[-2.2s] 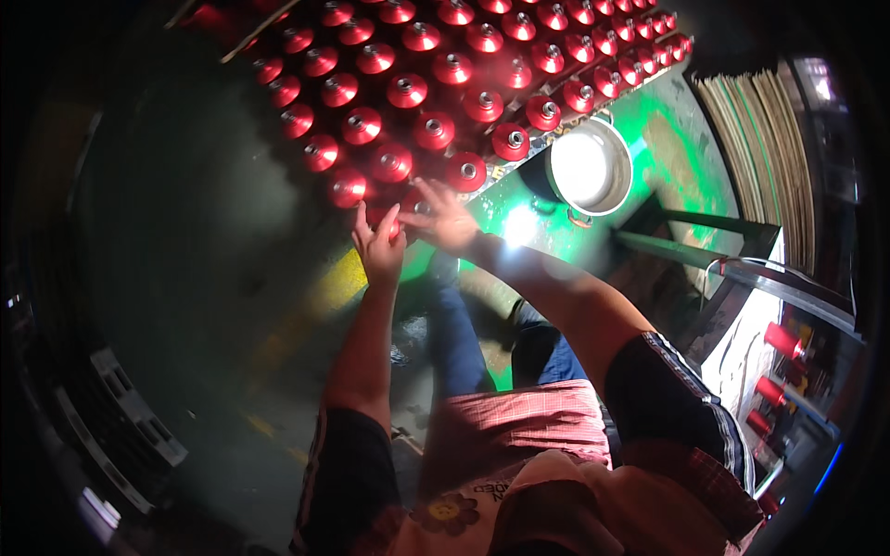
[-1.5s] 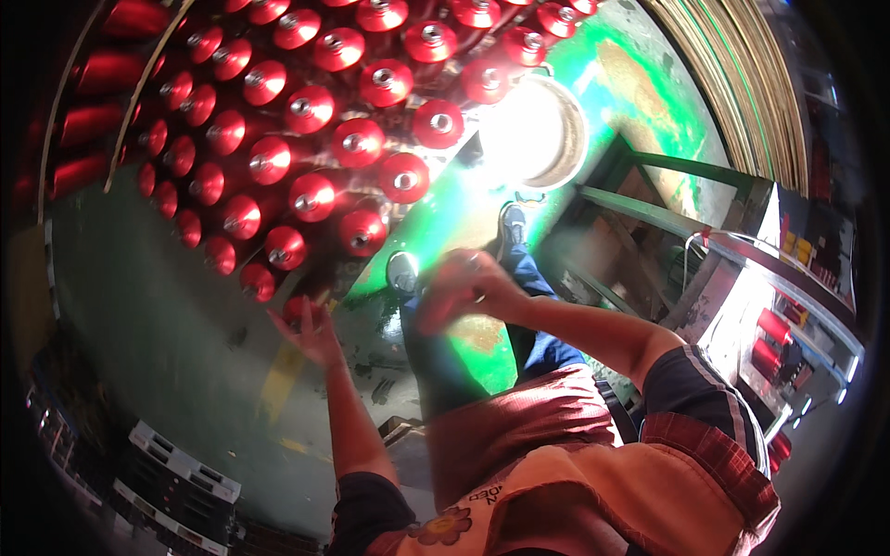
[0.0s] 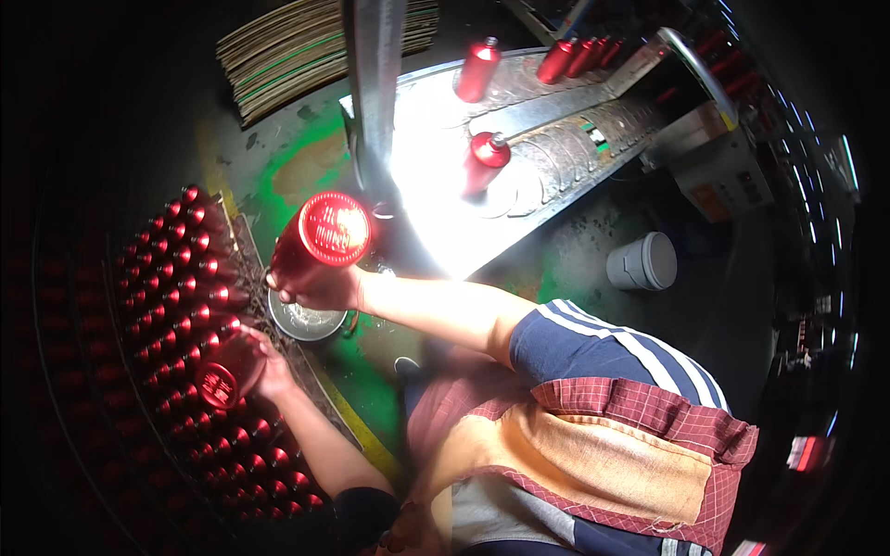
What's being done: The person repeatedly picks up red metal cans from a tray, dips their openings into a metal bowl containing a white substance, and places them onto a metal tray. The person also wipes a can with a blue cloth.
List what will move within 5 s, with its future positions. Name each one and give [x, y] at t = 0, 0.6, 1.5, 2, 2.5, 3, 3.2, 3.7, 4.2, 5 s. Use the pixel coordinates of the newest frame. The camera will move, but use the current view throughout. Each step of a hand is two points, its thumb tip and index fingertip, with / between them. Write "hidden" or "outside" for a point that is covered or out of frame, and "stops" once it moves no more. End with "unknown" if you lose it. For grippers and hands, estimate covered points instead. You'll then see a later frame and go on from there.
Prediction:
red metal can: [320, 243] [667, 123] [648, 171] hidden hidden hidden hidden hidden hidden hidden
red metal can: [229, 371] [613, 155] [612, 173] hidden hidden hidden hidden hidden hidden hidden
red metal can: hidden hidden hidden [298, 416] [315, 388] [313, 272] [312, 276] [532, 280] [625, 114] hidden
red metal can: hidden hidden hidden [317, 442] [334, 436] [272, 354] [264, 353] [418, 389] [601, 118] hidden
left hand: [237, 363]/[238, 333] [596, 164]/[594, 143] [401, 420]/[389, 413] [337, 427]/[316, 425] [338, 441]/[325, 436] [279, 337]/[280, 323] [259, 340]/[261, 332] [370, 379]/[367, 367] [594, 138]/[597, 122] [440, 366]/[431, 354]
right hand: [310, 238]/[279, 248] [639, 133]/[641, 119] [484, 364]/[466, 354] [322, 408]/[303, 421] [328, 378]/[309, 377] [309, 270]/[297, 287] [300, 261]/[282, 274] [562, 250]/[550, 239] [623, 109]/[627, 97] [510, 295]/[497, 285]

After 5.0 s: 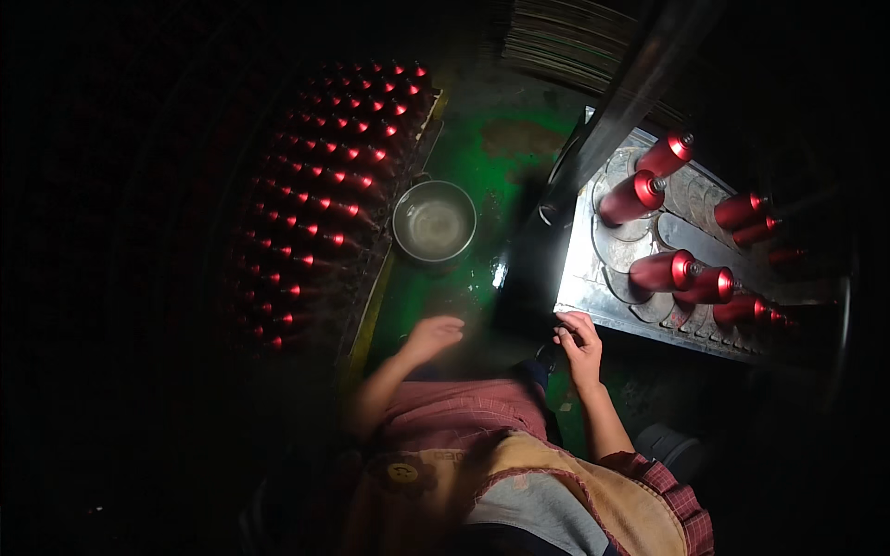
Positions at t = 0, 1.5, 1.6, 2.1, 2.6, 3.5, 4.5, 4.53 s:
red metal can: hidden [434, 222] [442, 225] [432, 196] [552, 315] [729, 279] hidden hidden
red metal can: hidden [378, 254] [384, 246] [351, 219] [349, 320] [673, 253] hidden hidden
left hand: [457, 336]/[460, 323] [360, 218]/[382, 222] [374, 211]/[396, 219] [351, 183]/[371, 192] [335, 272]/[353, 267] [647, 318]/[659, 306] [286, 343]/[268, 344] [288, 342]/[270, 341]
right hand: [558, 334]/[557, 317] [436, 194]/[428, 201] [436, 201]/[430, 206] [421, 169]/[415, 164] [602, 313]/[602, 297] [718, 319]/[730, 306] [314, 271]/[297, 264] [315, 271]/[298, 265]

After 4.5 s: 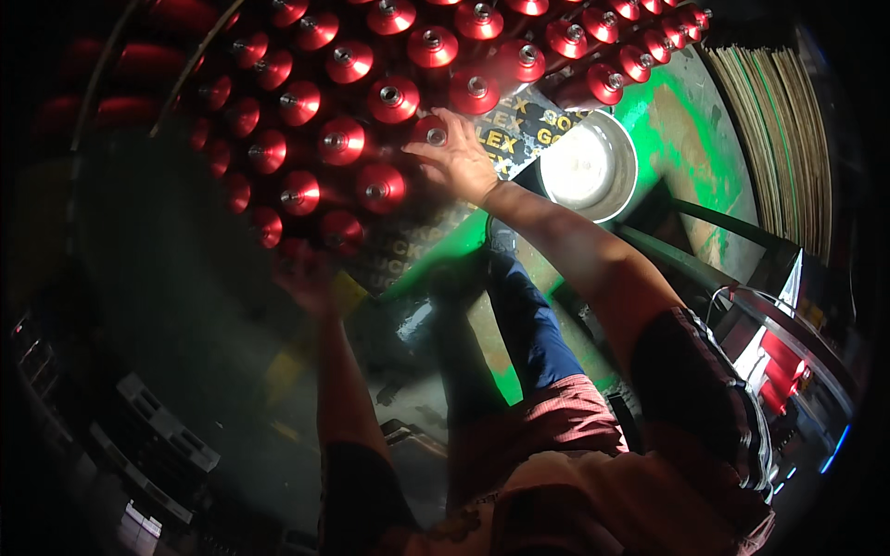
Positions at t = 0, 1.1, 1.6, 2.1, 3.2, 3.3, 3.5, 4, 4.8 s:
red metal can: [432, 139] [662, 243] [748, 238] [724, 411] [618, 499] [629, 479] [684, 454] [738, 407] [742, 397]
red metal can: [293, 260] [507, 188] [572, 74] hidden [660, 414] [675, 415] [695, 406] [793, 360] [776, 298]
left hand: [314, 255]/[280, 246] [584, 182]/[577, 172] [673, 212]/[668, 200] [714, 359]/[707, 347] [714, 430]/[702, 424] [717, 437]/[703, 437] [737, 425]/[723, 430] [820, 393]/[822, 386] [790, 330]/[795, 330]
right hand: [429, 167]/[406, 144] [702, 224]/[688, 209] [769, 233]/[771, 209] [740, 418]/[753, 407] [629, 512]/[642, 502] [638, 500]/[648, 488] [697, 475]/[700, 466] [739, 413]/[750, 411] [752, 395]/[754, 394]

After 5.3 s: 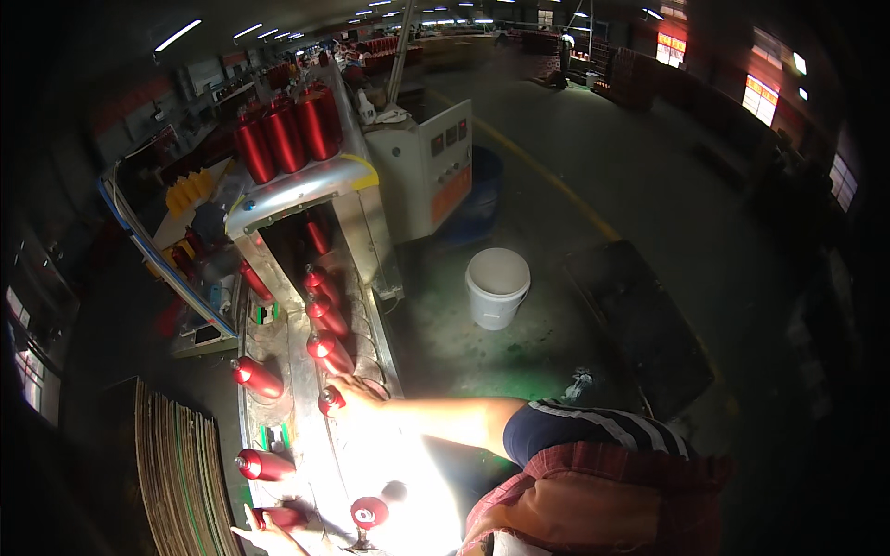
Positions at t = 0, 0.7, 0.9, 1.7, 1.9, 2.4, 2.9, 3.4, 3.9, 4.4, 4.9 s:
red metal can: [338, 400] [354, 372] [354, 372] hidden hidden hidden hidden hidden hidden hidden hidden
red metal can: hidden hidden hidden outside outside outside outside outside outside [577, 539] [531, 450]
left hand: [258, 504]/[247, 500] outside outside outside outside outside outside outside unknown
right hand: [333, 411]/[330, 384] [527, 524]/[516, 523] outside outside outside outside outside outside outside [587, 522]/[568, 527] [551, 412]/[531, 409]

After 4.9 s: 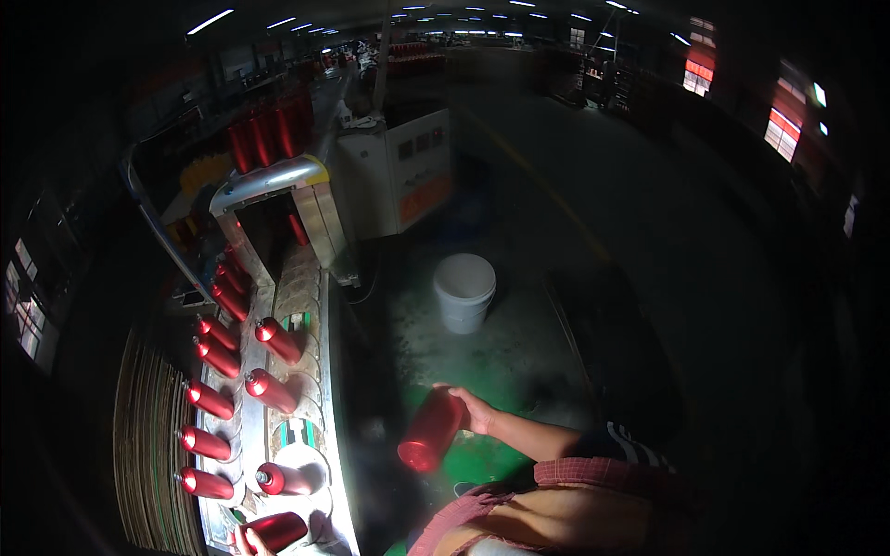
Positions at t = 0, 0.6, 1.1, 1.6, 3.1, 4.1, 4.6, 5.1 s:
red metal can: [432, 430] [398, 408] [370, 392] [300, 414] [302, 478] hidden hidden hidden
red metal can: [271, 534] [275, 488] [252, 454] [256, 395] [256, 395] hidden hidden hidden
left hand: [265, 508]/[259, 504] [270, 466]/[262, 461] [272, 441]/[260, 436] [218, 463]/[204, 457] outside outside outside outside
right hand: [449, 391]/[435, 387] [405, 373]/[394, 364] [363, 352]/[348, 347] [299, 410]/[277, 403] [394, 444]/[380, 440] outside outside outside

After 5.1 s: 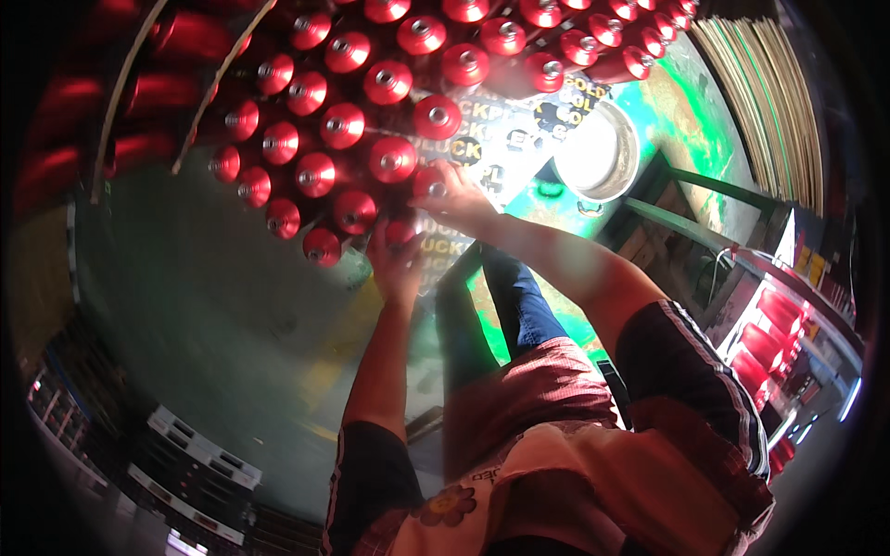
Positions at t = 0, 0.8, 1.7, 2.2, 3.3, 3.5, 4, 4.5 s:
red metal can: [432, 186] [724, 154] [764, 187] [724, 346] [818, 312] [797, 274] [805, 303] [805, 303]
red metal can: [400, 234] [588, 121] [663, 78] [756, 296] [806, 383] stops
left hand: [417, 251]/[421, 234] [543, 76]/[576, 83] [589, 49]/[618, 74] [721, 183]/[718, 171] [696, 280]/[701, 275] [650, 268]/[654, 260] [658, 189]/[658, 182] [751, 290]/[762, 274]
right hand: [434, 213]/[414, 201] [701, 171]/[683, 138] [725, 177]/[720, 145] [699, 334]/[701, 312] [803, 271]/[815, 269] [778, 233]/[789, 224] [773, 276]/[784, 272] [740, 317]/[743, 318]

